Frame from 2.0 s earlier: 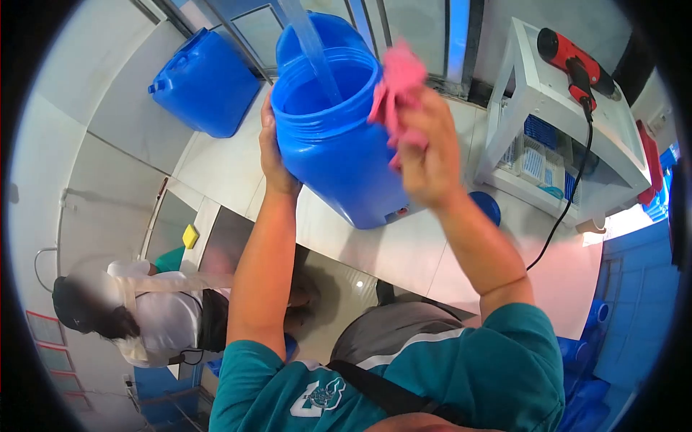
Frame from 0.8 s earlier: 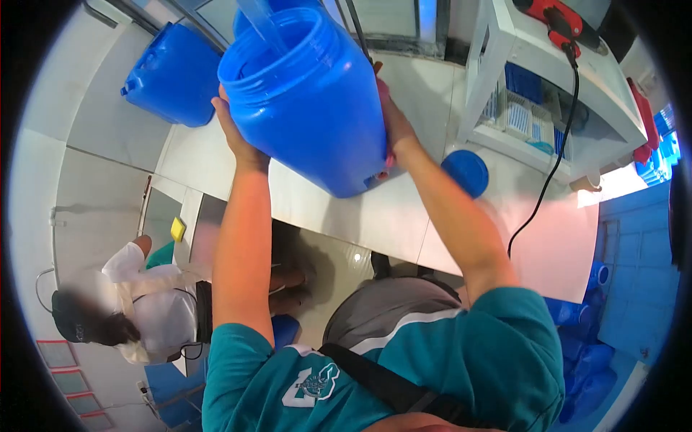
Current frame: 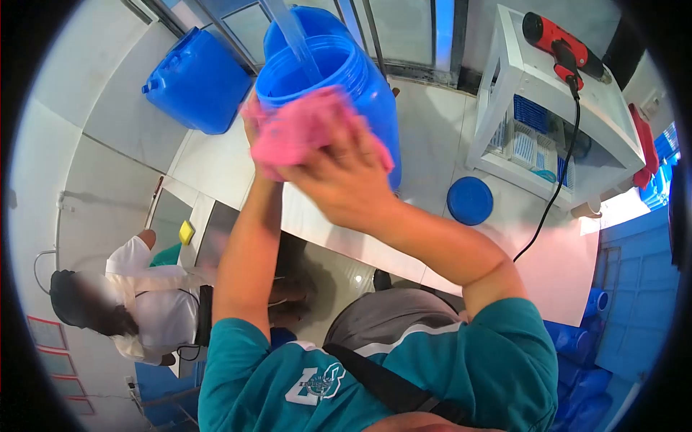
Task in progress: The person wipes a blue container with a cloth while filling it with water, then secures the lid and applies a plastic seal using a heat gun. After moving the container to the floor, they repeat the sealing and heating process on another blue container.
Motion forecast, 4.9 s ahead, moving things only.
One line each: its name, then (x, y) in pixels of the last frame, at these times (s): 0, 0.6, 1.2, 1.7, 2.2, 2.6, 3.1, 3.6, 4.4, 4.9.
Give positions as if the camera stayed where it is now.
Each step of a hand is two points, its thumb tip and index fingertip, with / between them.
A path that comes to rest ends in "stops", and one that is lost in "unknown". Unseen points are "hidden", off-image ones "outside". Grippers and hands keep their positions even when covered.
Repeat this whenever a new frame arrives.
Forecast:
pink cloth: (303, 130) (264, 127) (280, 167) (263, 51) (299, 9) (286, 30) (263, 72) (313, 190) (350, 232) (336, 95)
left hand: (233, 114)/(267, 88) (239, 111)/(249, 85) (261, 173)/(265, 131) (243, 42)/(259, 26) (316, 0)/(326, 7) (301, 87)/(312, 84) (241, 66)/(263, 44) (282, 174)/(277, 143) (333, 247)/(336, 200) (234, 96)/(267, 70)
right hand: (308, 176)/(290, 144) (416, 66)/(402, 57) (386, 72)/(384, 66) (341, 143)/(393, 77) (345, 150)/(401, 80) (346, 149)/(396, 84) (351, 148)/(403, 85) (347, 149)/(393, 88) (371, 249)/(370, 208) (318, 93)/(361, 45)

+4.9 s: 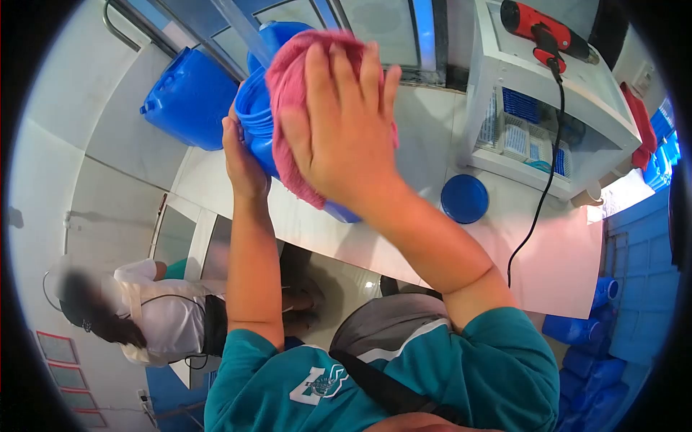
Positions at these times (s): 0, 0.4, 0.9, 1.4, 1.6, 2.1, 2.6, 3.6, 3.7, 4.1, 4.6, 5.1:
pink cloth: (303, 108) (306, 128) (389, 127) (378, 99) (398, 173) (371, 83) (333, 39) (254, 158) (237, 127) (294, 203) (287, 172) (249, 138)
left hand: (217, 117)/(248, 89) (216, 117)/(251, 88) (214, 121)/(248, 90) (213, 123)/(249, 92) (214, 123)/(250, 91) (211, 126)/(247, 89) (227, 123)/(249, 90) (275, 127)/(254, 98) (236, 95)/(246, 82) (272, 171)/(287, 153) (283, 138)/(304, 135) (235, 113)/(266, 98)
right hand: (285, 108)/(322, 57) (286, 162)/(293, 83) (370, 80)/(349, 77) (358, 68)/(332, 75) (375, 135)/(361, 151) (338, 57)/(319, 66) (306, 29)/(292, 23) (340, 121)/(312, 102) (392, 57)/(382, 38) (367, 74)/(348, 67) (355, 92)/(353, 86) (382, 98)/(385, 91)

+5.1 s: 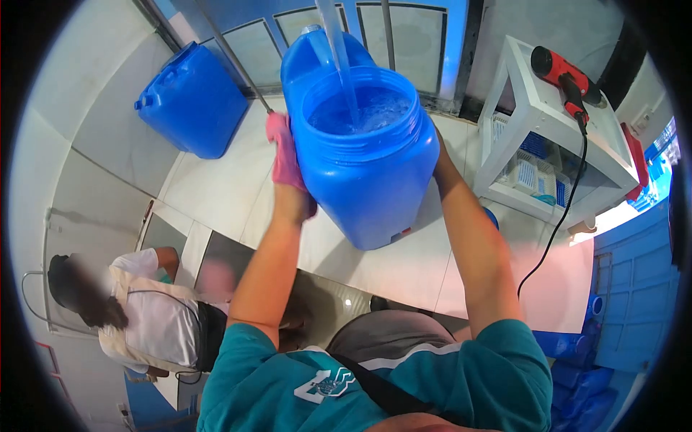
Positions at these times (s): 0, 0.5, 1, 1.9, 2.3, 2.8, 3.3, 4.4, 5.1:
pink cloth: (285, 157) (313, 49) (277, 97) (321, 224) (370, 204) (414, 147) (411, 87) (314, 217) (341, 252)
left hand: (275, 125)/(306, 112) (335, 14)/(338, 27) (309, 61)/(323, 65) (285, 202)/(302, 169) (279, 292)/(314, 210) (274, 165)/(295, 132) (274, 184)/(293, 149) (319, 226)/(285, 169) (326, 228)/(334, 211)
right hand: (408, 124)/(409, 117) (417, 199)/(422, 145) (418, 200)/(422, 149) (392, 317)/(385, 271) (335, 260)/(335, 218) (411, 123)/(386, 127) (409, 77)/(380, 68) (398, 247)/(411, 237) (416, 153)/(416, 134)

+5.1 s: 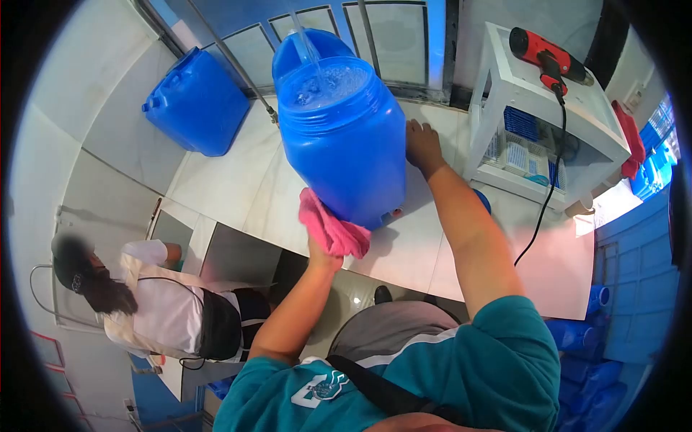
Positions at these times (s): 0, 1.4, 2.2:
pink cloth: (333, 229) (627, 126) (611, 122)
round blue lid: (482, 201) (473, 212) (365, 260)
left hand: (318, 205)/(326, 191) (476, 241)/(470, 191) (373, 295)/(359, 229)
right hand: (406, 140)/(406, 122) (624, 85)/(620, 88) (438, 120)/(431, 99)

